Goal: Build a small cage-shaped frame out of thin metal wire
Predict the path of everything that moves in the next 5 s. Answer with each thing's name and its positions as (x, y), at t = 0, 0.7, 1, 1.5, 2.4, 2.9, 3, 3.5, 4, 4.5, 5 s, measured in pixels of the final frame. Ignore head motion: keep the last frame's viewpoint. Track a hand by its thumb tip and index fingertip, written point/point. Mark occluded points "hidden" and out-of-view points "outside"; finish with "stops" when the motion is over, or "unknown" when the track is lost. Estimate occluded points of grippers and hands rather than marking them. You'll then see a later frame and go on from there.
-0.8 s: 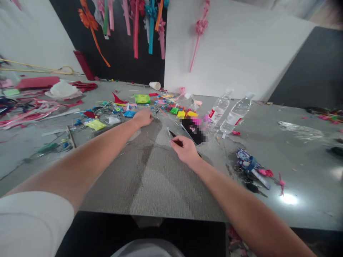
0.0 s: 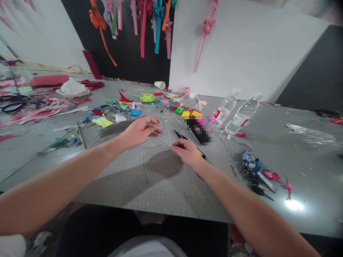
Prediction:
small wire cage frame: (159, 128) (162, 142) (161, 146) (162, 150) stops
bent thin wire piece: (171, 148) (166, 154) (167, 155) (168, 158) (168, 161) (167, 159) stops
left hand: (159, 125)/(157, 128) (162, 144)/(162, 134) (161, 143)/(163, 140) (163, 150)/(160, 148) (163, 156)/(160, 150) stops
right hand: (171, 147)/(173, 150) (167, 155)/(170, 157) (169, 158)/(171, 160) (170, 161)/(172, 164) (170, 164)/(172, 166) (168, 163)/(170, 165) (168, 162)/(170, 165) (168, 162)/(171, 164) (169, 162)/(171, 165) (168, 161)/(170, 164) (168, 161)/(168, 164)

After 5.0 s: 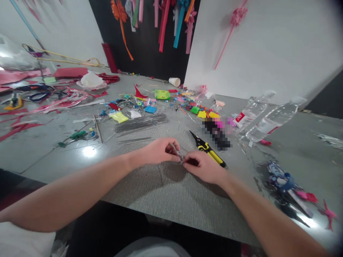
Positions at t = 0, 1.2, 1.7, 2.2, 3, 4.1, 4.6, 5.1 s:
small wire cage frame: (180, 154) (164, 135) stops
bent thin wire piece: (182, 162) (188, 152) (186, 157) (183, 156) (184, 150) (185, 158) (183, 154) (183, 155)
narrow silver tape strip: hidden hidden hidden hidden hidden (229, 133) (190, 148) (189, 149)
left hand: (180, 160)/(178, 153) (184, 151)/(184, 150) (187, 160)/(185, 161) (185, 164)/(181, 163) (183, 159)/(178, 158) (183, 166)/(178, 165) (183, 162)/(179, 162) (184, 163)/(179, 164)
right hand: (185, 165)/(185, 168) (190, 149)/(193, 151) (186, 152)/(189, 154) (183, 155)/(185, 154) (209, 144)/(223, 135) (229, 133)/(227, 135) (187, 152)/(186, 152) (187, 152)/(187, 151)

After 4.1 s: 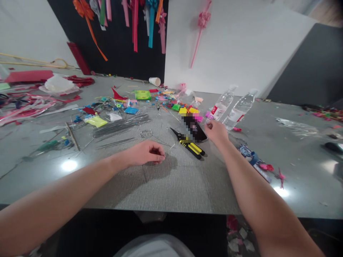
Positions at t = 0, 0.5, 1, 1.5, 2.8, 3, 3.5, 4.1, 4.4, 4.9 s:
narrow silver tape strip: (207, 125) (170, 142) (169, 143) (168, 147) (169, 143) (169, 144) (169, 144) stops
left hand: (166, 160)/(162, 160) (166, 157)/(162, 157) (167, 157)/(163, 159) (166, 157)/(162, 159) (167, 154)/(166, 153) (167, 155)/(166, 154) (168, 155)/(167, 156) (169, 157)/(166, 161) stops
right hand: (206, 125)/(206, 127) (167, 147)/(167, 147) (166, 147)/(168, 145) (165, 150)/(167, 147) (169, 145)/(169, 140) (169, 145)/(169, 140) (168, 145)/(171, 139) (172, 141)/(175, 138) stops

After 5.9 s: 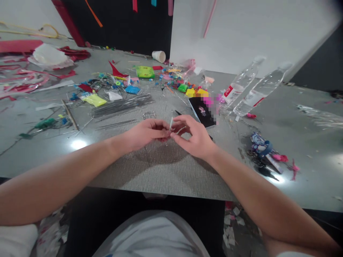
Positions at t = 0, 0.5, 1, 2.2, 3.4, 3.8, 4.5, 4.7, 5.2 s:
narrow silver tape strip: (171, 124) (173, 131) (174, 131) (170, 132) (169, 130) (170, 132) stops
left hand: (172, 134)/(171, 134) (172, 140)/(168, 144) (168, 139)/(169, 138) (165, 140)/(168, 130) (168, 140)/(164, 142) (169, 140)/(167, 142) (168, 141)/(168, 142) (168, 141)/(165, 143) (167, 140)/(169, 141)
right hand: (172, 137)/(172, 123) (168, 131)/(175, 135) (171, 127)/(177, 131) (170, 136)/(173, 139) (170, 135)/(168, 130) (171, 135)/(169, 136) (171, 135)/(170, 133) (170, 136)/(171, 138) (171, 137)/(173, 140)

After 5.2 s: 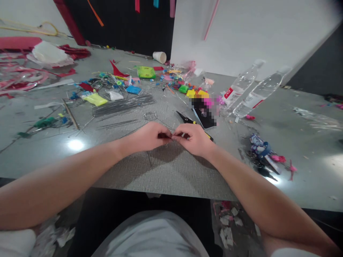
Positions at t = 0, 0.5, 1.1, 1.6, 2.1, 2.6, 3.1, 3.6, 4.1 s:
narrow silver tape strip: (173, 134) (179, 127) (176, 131) stops
left hand: (169, 140)/(170, 141) (171, 136)/(173, 128) (175, 135)/(173, 136) (174, 138)/(174, 140) (174, 139)/(174, 140) (171, 138)/(171, 143) (173, 140)/(171, 144) (175, 134)/(173, 140) (174, 139)/(174, 143)
right hand: (173, 137)/(175, 140) (177, 125)/(182, 128) (173, 129)/(178, 131) (174, 128)/(180, 130) (174, 129)/(179, 131) (172, 132)/(178, 132) (173, 134)/(176, 135) (177, 124)/(181, 128) (174, 128)/(179, 130)

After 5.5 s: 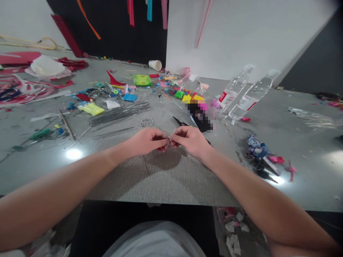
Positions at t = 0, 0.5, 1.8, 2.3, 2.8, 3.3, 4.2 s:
left hand: (170, 142)/(169, 148) (170, 144)/(168, 146) (171, 144)/(168, 144) (171, 143)/(172, 133) (169, 144)/(174, 131) (169, 145)/(174, 131) (172, 144)/(171, 145)

